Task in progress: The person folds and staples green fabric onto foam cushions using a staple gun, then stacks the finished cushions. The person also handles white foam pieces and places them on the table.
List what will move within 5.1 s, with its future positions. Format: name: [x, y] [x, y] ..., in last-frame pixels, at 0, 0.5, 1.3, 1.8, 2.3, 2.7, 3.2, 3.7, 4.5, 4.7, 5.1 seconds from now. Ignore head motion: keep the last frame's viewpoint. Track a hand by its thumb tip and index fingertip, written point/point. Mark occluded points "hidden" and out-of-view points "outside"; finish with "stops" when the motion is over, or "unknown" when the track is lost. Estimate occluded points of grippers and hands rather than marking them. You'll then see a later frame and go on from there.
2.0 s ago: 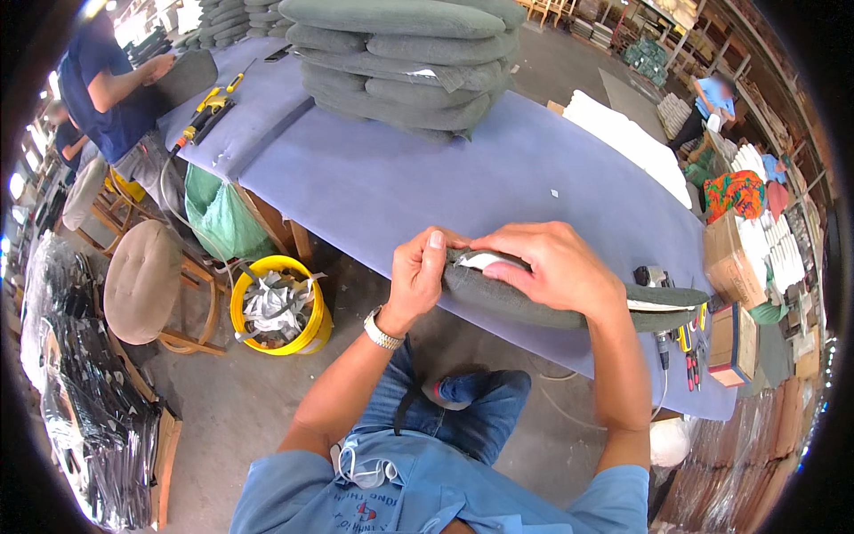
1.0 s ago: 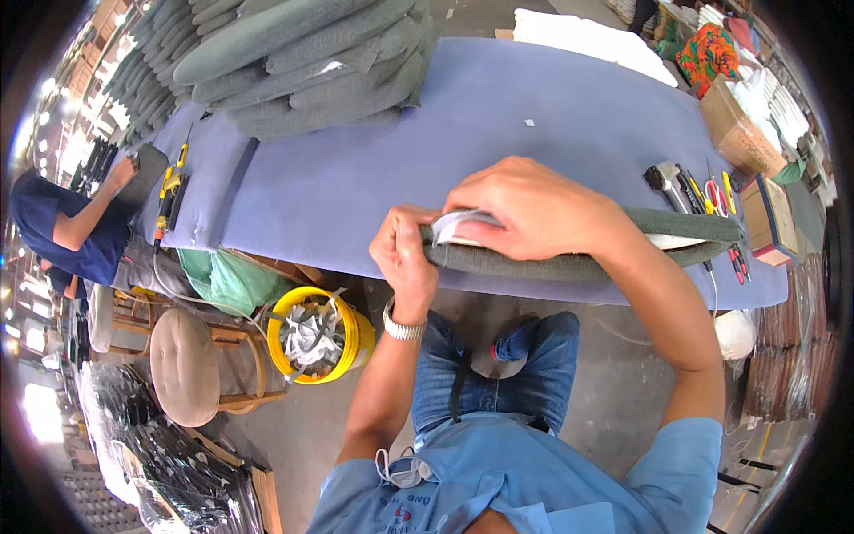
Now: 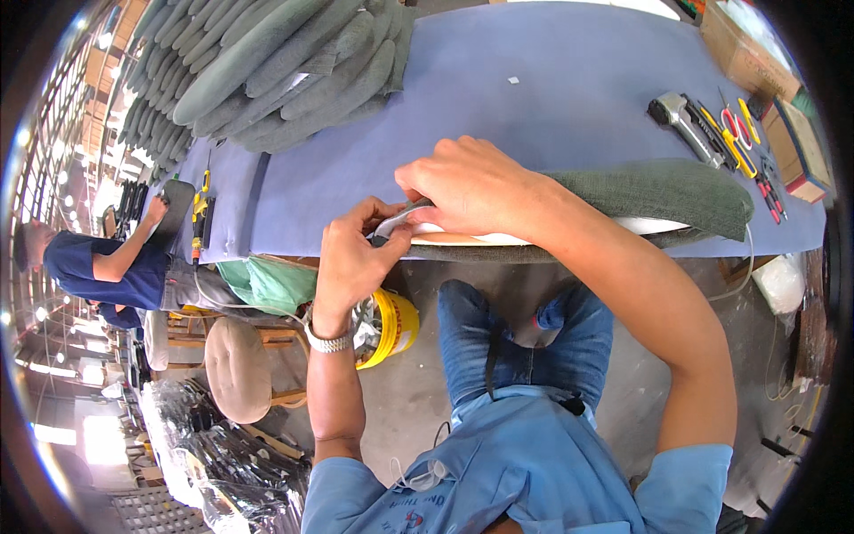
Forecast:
green fabric-covered cushion: [567, 214] [569, 222] [570, 221] [557, 169] [550, 154] [544, 147] [522, 145] [510, 148] [508, 159] [504, 162] [537, 187]
left hand: [404, 229]/[395, 218] [400, 262]/[393, 242] [403, 252]/[391, 238] [426, 183]/[401, 190] [428, 170]/[406, 179] [409, 145]/[399, 157] [405, 167]/[406, 145] [407, 168]/[408, 148] [408, 172]/[410, 149] [406, 175]/[407, 156] [431, 201]/[422, 176]
right hand: [415, 225]/[422, 196] [414, 254]/[411, 243] [410, 250]/[405, 230] [436, 173]/[441, 147] [433, 161]/[434, 136] [412, 164]/[407, 157] [426, 147]/[419, 140] [419, 147]/[416, 141] [422, 151]/[417, 147] [417, 157]/[416, 149] [431, 189]/[422, 178]

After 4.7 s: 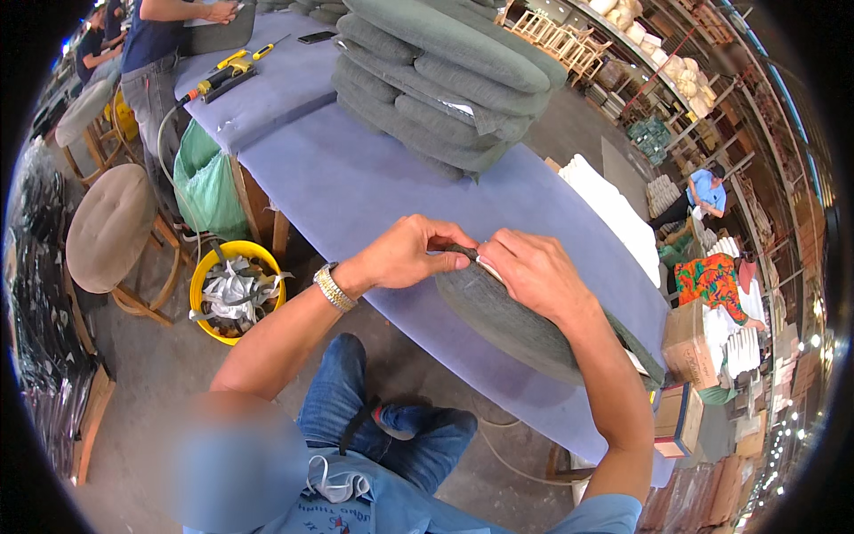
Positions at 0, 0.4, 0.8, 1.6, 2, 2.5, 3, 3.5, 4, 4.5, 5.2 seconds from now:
green fabric-covered cushion: [539, 320] [545, 351] [495, 377] [501, 302] [510, 310] [511, 304] [511, 304] [508, 309] [498, 306] [499, 320] [493, 315]
left hand: [467, 264]/[475, 250] [467, 298]/[473, 274] [387, 336]/[422, 311] [401, 327]/[418, 277] [390, 304]/[421, 276] [412, 274]/[407, 266] [425, 315]/[436, 278] [408, 260]/[418, 243] [408, 260]/[406, 239] [394, 245]/[394, 230] [395, 249]/[394, 231]
right hand: [489, 263]/[493, 257] [482, 294]/[483, 282] [601, 447]/[614, 437] [533, 305]/[545, 289] [463, 354]/[475, 323] [443, 295]/[445, 289] [448, 280]/[449, 277] [431, 282]/[437, 271] [402, 260]/[414, 241] stops

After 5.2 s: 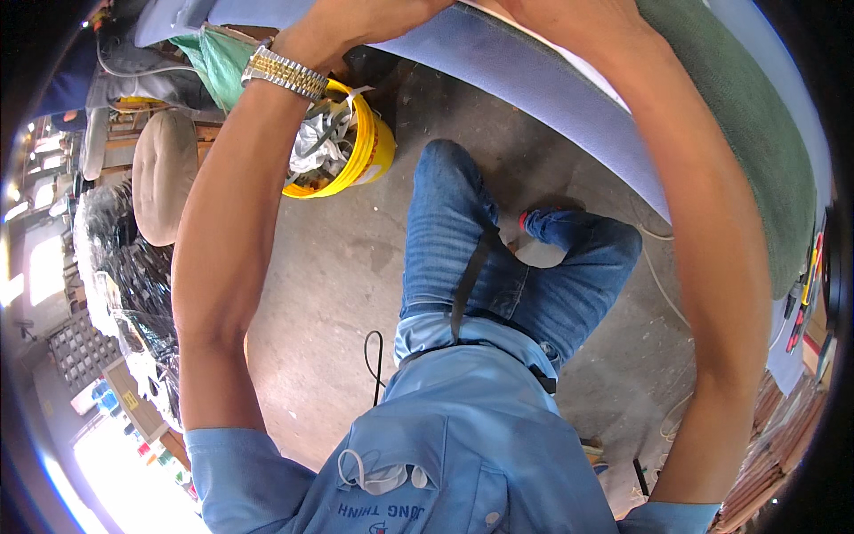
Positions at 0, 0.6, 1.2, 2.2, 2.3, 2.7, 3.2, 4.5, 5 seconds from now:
green fabric-covered cushion: [674, 80] [673, 56] [679, 53] [678, 47] [678, 47] [682, 54] [675, 61] [675, 56] [666, 24]

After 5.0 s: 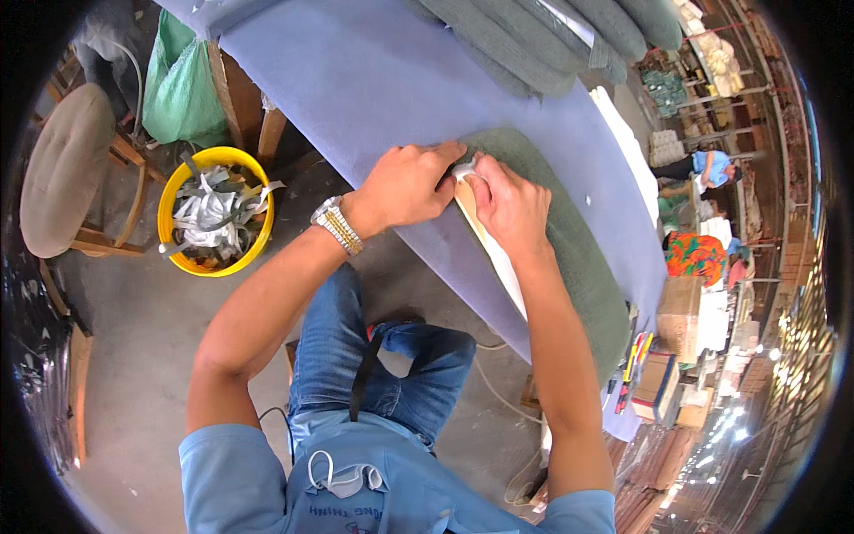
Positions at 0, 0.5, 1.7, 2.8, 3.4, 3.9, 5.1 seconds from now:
green fabric-covered cushion: [558, 247] [563, 241] [560, 246] [548, 273] [557, 273] [572, 284] [567, 274]
left hand: [445, 182]/[459, 151] [451, 177]/[458, 158] [454, 175]/[464, 146] [384, 222]/[397, 170] [544, 317]/[570, 316] [558, 344]/[589, 340] [580, 330]/[601, 327]
right hand: [472, 176]/[484, 174] [475, 174]/[481, 170] [476, 174]/[481, 169] [601, 327]/[604, 315] [595, 314]/[599, 300] [598, 315]/[599, 301] [600, 327]/[603, 308]

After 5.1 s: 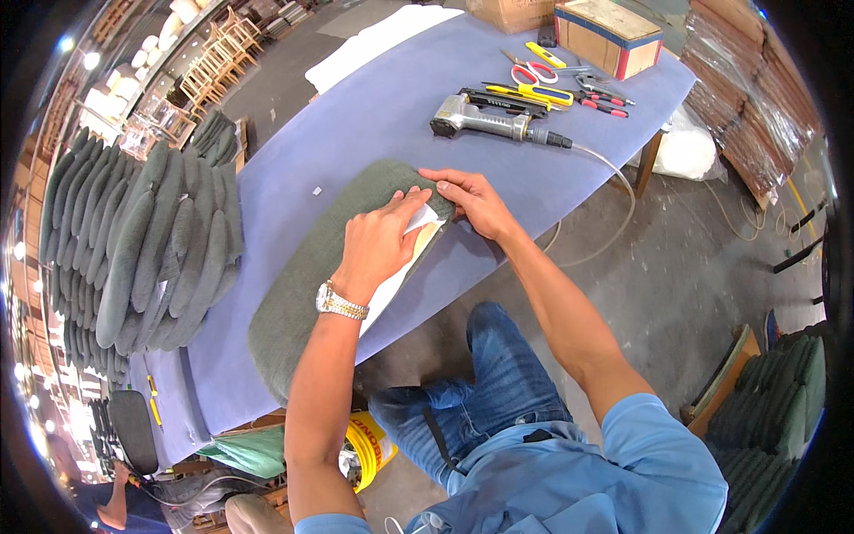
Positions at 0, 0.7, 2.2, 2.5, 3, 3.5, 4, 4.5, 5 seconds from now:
green fabric-covered cushion: [336, 267] [332, 283] [358, 273] [340, 276] [247, 336] [296, 295] [291, 256] stops
left hand: [424, 226]/[427, 192] [431, 223]/[430, 194] [494, 321]/[506, 280] [434, 279]/[413, 218] [301, 336]/[260, 269] [353, 215]/[353, 189] [359, 159]/[354, 144] [351, 174]/[357, 175] [380, 216]/[380, 208]
right hand: [438, 184]/[420, 174] [448, 225]/[454, 192] [448, 186]/[447, 200] [416, 175]/[404, 173] [335, 301]/[301, 226] [409, 239]/[388, 180] [400, 202]/[391, 156] [389, 216]/[371, 164] [396, 228]/[389, 191]

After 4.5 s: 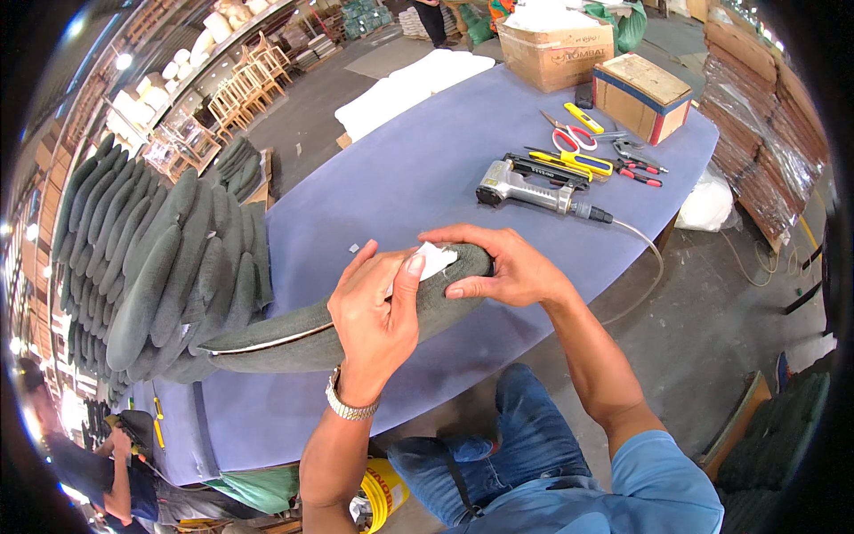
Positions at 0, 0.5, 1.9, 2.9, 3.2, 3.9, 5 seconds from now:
green fabric-covered cushion: [344, 320] [346, 328] [371, 346] [380, 355] [385, 368] [355, 338] [364, 322]
left hand: [415, 257]/[418, 256] [443, 303]/[443, 294] [469, 359]/[461, 361] [481, 393]/[471, 387] [489, 419]/[480, 409] [453, 356]/[441, 360] [465, 350]/[450, 347]
right hand: [446, 298]/[428, 241] [453, 311]/[447, 273] [474, 357]/[483, 312] [485, 382]/[485, 323] [486, 400]/[455, 327] [461, 366]/[438, 318] [457, 355]/[451, 287]

